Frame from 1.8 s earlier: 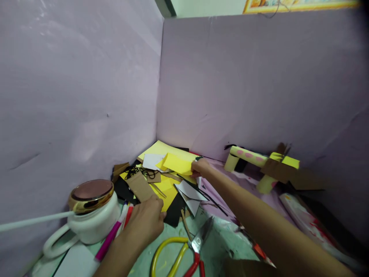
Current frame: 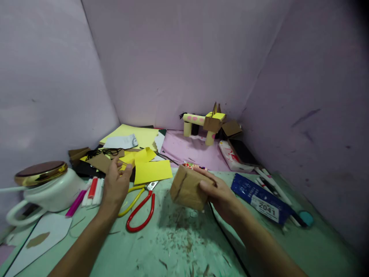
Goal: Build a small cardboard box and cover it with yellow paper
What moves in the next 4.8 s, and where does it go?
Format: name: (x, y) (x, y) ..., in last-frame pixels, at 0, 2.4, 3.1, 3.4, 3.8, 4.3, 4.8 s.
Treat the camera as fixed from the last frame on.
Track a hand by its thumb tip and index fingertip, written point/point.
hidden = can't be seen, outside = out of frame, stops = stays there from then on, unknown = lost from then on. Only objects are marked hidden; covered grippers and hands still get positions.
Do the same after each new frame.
small cardboard box: (189, 189) (196, 170) (186, 207) (183, 204) (187, 193) (196, 178) (194, 204)
left hand: (132, 163)/(123, 157) (157, 162)/(168, 163) (166, 171)/(181, 177) (166, 169)/(181, 176) (176, 196)/(184, 173) (188, 202)/(174, 172) (190, 224)/(189, 185)
right hand: (194, 186)/(190, 169) (199, 157)/(190, 146) (180, 218)/(172, 188) (177, 210)/(173, 186) (193, 207)/(188, 157) (186, 194)/(206, 159) (194, 222)/(197, 185)

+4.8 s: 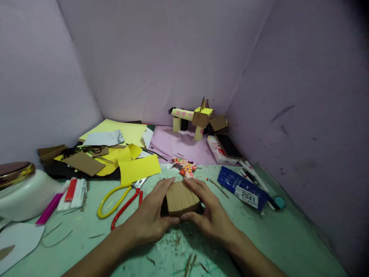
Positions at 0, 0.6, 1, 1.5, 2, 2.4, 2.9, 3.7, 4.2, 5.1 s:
small cardboard box: (182, 199) (181, 195) (181, 196) (183, 200) (183, 200) (183, 200) (181, 192) (176, 196) (174, 190) (174, 200)
left hand: (178, 219)/(177, 180) (182, 205)/(178, 182) (183, 215)/(192, 216) (159, 190)/(153, 168) (148, 182)/(137, 199) (155, 194)/(159, 179) (171, 195)/(167, 172) (172, 216)/(173, 180) unknown
right hand: (182, 217)/(185, 180) (190, 208)/(186, 188) (196, 208)/(188, 203) (209, 203)/(208, 176) unknown

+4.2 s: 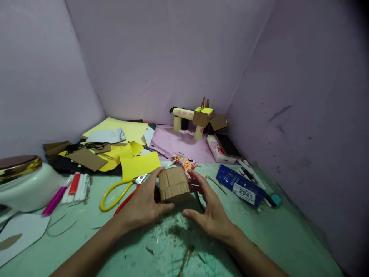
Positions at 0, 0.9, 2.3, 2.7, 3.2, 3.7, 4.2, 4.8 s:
small cardboard box: (174, 185) (174, 195) (176, 196) (177, 196) (175, 196) (178, 190) (178, 189) (180, 191)
right hand: (184, 214)/(190, 172) (178, 214)/(183, 173) (179, 210)/(186, 175) (176, 219)/(186, 175) (184, 217)/(186, 173) (174, 216)/(192, 170) (181, 211)/(191, 172) (189, 206)/(188, 177)

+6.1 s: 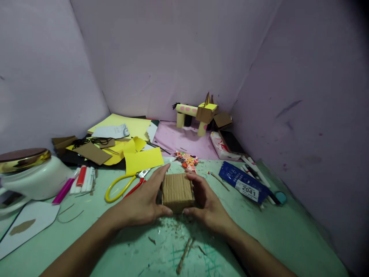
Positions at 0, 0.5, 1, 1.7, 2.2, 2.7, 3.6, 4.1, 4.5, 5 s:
small cardboard box: (178, 193) (183, 193) (182, 191) (181, 192) (181, 192) (181, 192) (180, 198) (172, 186) (170, 187) (177, 192)
left hand: (172, 212)/(171, 167) (175, 214)/(169, 170) (174, 211)/(169, 168) (136, 156)/(131, 149) (141, 162)/(142, 159) (157, 179)/(165, 171) (168, 210)/(172, 173) (158, 204)/(157, 162) (156, 203)/(158, 163) (162, 175)/(167, 172)
right hand: (184, 209)/(188, 175) (186, 202)/(196, 172) (188, 197)/(195, 170) (228, 190)/(227, 181) unknown

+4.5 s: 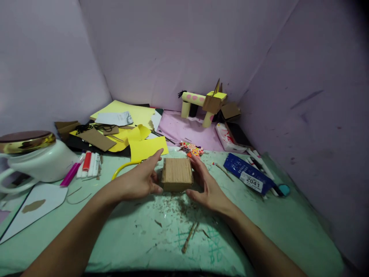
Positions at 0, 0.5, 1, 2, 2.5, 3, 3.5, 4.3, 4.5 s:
small cardboard box: (176, 175) (184, 180) (181, 177) (177, 176) (182, 178) (183, 177) (181, 175) (184, 171) (184, 174)
left hand: (163, 189)/(164, 151) (170, 162)/(173, 161) (176, 173)/(174, 160) (172, 178)/(172, 153) (177, 182)/(174, 153) (180, 190)/(175, 152) (178, 185)/(173, 151) (180, 189)/(173, 148) (177, 192)/(175, 153)
right hand: (184, 191)/(190, 155) (192, 167)/(185, 166) (200, 166)/(188, 160) (194, 191)/(194, 151) (198, 178)/(192, 157) (198, 178)/(192, 161) (203, 175)/(194, 154) (203, 192)/(197, 151) (188, 193)/(193, 153)

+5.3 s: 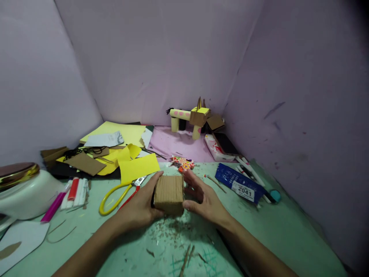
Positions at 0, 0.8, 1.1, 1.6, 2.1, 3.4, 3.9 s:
small cardboard box: (169, 195) (173, 194) (173, 194) (173, 195) (173, 195) (173, 196) (175, 187)
left hand: (166, 212)/(164, 173) (168, 212)/(164, 172) (169, 214)/(165, 172) (170, 212)/(166, 171) (170, 212)/(165, 173) (166, 209)/(171, 173) (171, 205)/(157, 167)
right hand: (181, 207)/(182, 168) (176, 209)/(180, 172) (176, 207)/(180, 172) (171, 218)/(182, 170) (171, 219)/(182, 168) (190, 188)/(188, 184) (180, 198)/(182, 172)

